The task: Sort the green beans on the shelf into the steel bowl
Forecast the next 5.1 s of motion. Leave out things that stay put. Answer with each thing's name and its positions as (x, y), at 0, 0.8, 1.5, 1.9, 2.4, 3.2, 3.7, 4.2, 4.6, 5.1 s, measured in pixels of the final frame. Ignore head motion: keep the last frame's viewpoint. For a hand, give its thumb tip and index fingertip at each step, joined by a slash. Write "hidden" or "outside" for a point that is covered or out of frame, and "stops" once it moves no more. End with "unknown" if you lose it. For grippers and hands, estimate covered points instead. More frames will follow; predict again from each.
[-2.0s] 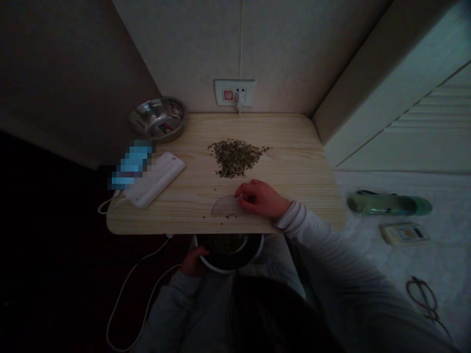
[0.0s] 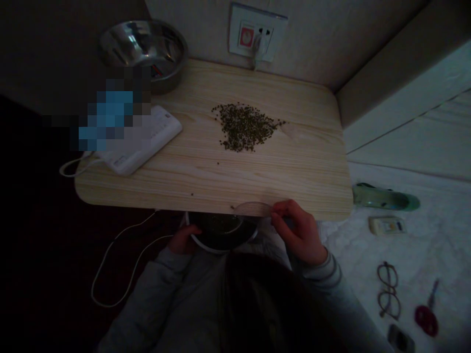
clear plastic protractor: (253, 209) (251, 207) (247, 202) (273, 167) (269, 153) (189, 195) (240, 142) (252, 124) (240, 129) (233, 135)
white-rimmed dark bowl: (222, 229) (221, 229) (219, 229) (217, 230) (214, 229) (201, 230) (207, 230) (218, 231) (224, 232) (224, 232)
left hand: (203, 230)/(205, 223) (202, 230)/(206, 221) (200, 230)/(204, 218) (199, 230)/(199, 222) (196, 231)/(196, 224) (185, 233)/(189, 221) (187, 234)/(190, 223) (198, 231)/(201, 224) (204, 228)/(209, 215) (203, 227)/(206, 218)
right hand: (273, 217)/(271, 214) (272, 216)/(270, 212) (265, 211)/(264, 205) (293, 171)/(290, 168) (285, 158)/(282, 155) (207, 193)/(203, 189) (258, 151)/(253, 145) (268, 135)/(264, 125) (255, 143)/(249, 130) (249, 147)/(243, 133)

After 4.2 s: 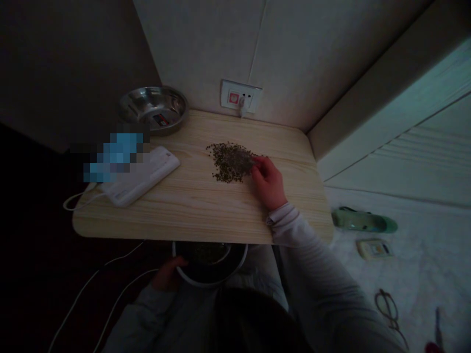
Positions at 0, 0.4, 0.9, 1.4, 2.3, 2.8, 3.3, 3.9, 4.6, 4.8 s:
clear plastic protractor: (240, 161) (231, 165) (224, 169) (220, 178) (209, 179) (204, 185) (199, 201) (206, 235) (218, 189) (216, 184)
left hand: (190, 262)/(193, 254) (196, 258)/(202, 244) (195, 258)/(198, 247) (193, 258)/(194, 251) (191, 258)/(194, 249) (185, 259)/(189, 248) (186, 262)/(188, 253) (187, 262)/(193, 253) (187, 262)/(191, 251) (188, 260)/(195, 248)
right hand: (254, 169)/(251, 161) (243, 176)/(238, 166) (238, 179)/(233, 168) (238, 183)/(231, 174) (225, 186)/(217, 175) (223, 191)/(213, 182) (218, 205)/(209, 197) (218, 232)/(213, 231) (235, 189)/(232, 186) (232, 188)/(230, 185)

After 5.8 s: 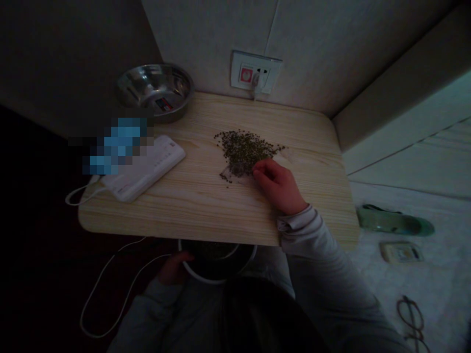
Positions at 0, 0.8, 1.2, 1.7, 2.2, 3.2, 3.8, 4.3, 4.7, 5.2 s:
clear plastic protractor: (240, 170) (240, 174) (237, 178) (233, 184) (226, 197) (231, 205) (210, 221) (205, 226) (225, 167) (221, 172)
white-rimmed dark bowl: (218, 259) (218, 259) (219, 259) (222, 260) (225, 260) (220, 259) (211, 257) (209, 257) stops
left hand: (196, 257)/(203, 240) (197, 257)/(200, 246) (197, 258)/(198, 251) (199, 259)/(204, 243) (201, 260)/(207, 245) (196, 260)/(203, 247) (189, 260)/(197, 242) (187, 260)/(193, 248) (185, 261)/(192, 244) (184, 261)/(189, 248)
right hand: (257, 173)/(253, 173) (256, 174)/(254, 175) (255, 175)/(253, 176) (251, 181)/(248, 180) (242, 194)/(239, 194) (247, 214)/(247, 212) (229, 226)/(228, 222) (228, 228)/(224, 223) (242, 176)/(238, 168) (238, 177)/(235, 172)

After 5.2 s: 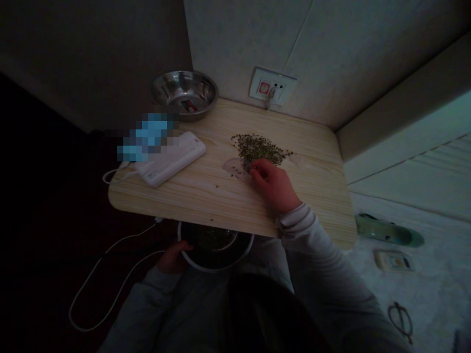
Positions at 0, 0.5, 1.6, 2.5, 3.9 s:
clear plastic protractor: (238, 168) (220, 185) (242, 170) (243, 169) (241, 175)
left hand: (195, 247)/(199, 236) (194, 246)/(197, 238) (201, 247)/(206, 237) stops
right hand: (253, 173)/(250, 169) (237, 185)/(232, 182) (258, 176)/(255, 172) (260, 169)/(252, 165) (258, 176)/(253, 173)

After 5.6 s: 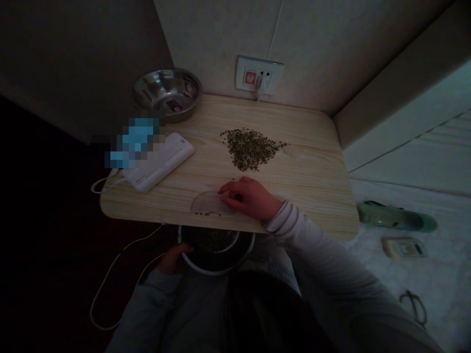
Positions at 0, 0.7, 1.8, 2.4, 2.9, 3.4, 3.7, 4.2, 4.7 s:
clear plastic protractor: (208, 204) (213, 225) (244, 179) (224, 201) (217, 201) (239, 182) (271, 182) (297, 155) (289, 157)
right hand: (222, 201)/(219, 196) (224, 221)/(219, 218) (261, 176)/(256, 174) (239, 197)/(236, 195) (232, 208)/(230, 204) (247, 190)/(248, 188) (284, 191)/(284, 190) (312, 159)/(309, 159) (304, 160)/(300, 158)

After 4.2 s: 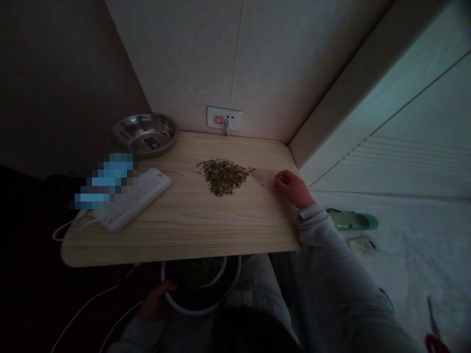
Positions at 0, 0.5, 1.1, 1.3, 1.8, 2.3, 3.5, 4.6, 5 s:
clear plastic protractor: (264, 178) (258, 181) (247, 198) (242, 206) (237, 208) (227, 222) (252, 201) (244, 205) (231, 206)
white-rimmed dark bowl: (202, 281) (205, 281) (212, 279) (212, 279) (213, 278) (213, 280) (209, 279) (207, 279) (202, 279)
left hand: (180, 285)/(180, 281) (186, 283)/(185, 277) (193, 279)/(197, 268) (192, 280)/(197, 265) (192, 281)/(194, 273) (191, 281)/(196, 265) (189, 281)/(191, 272) (186, 283)/(189, 274) (183, 282)/(184, 272)
right hand: (276, 181)/(274, 181) (270, 183)/(267, 181) (260, 199)/(257, 197) (259, 206)/(255, 204) (252, 210)/(249, 208) (243, 224)/(239, 221) (265, 207)/(264, 204) (255, 211)/(254, 207) (244, 210)/(243, 206)

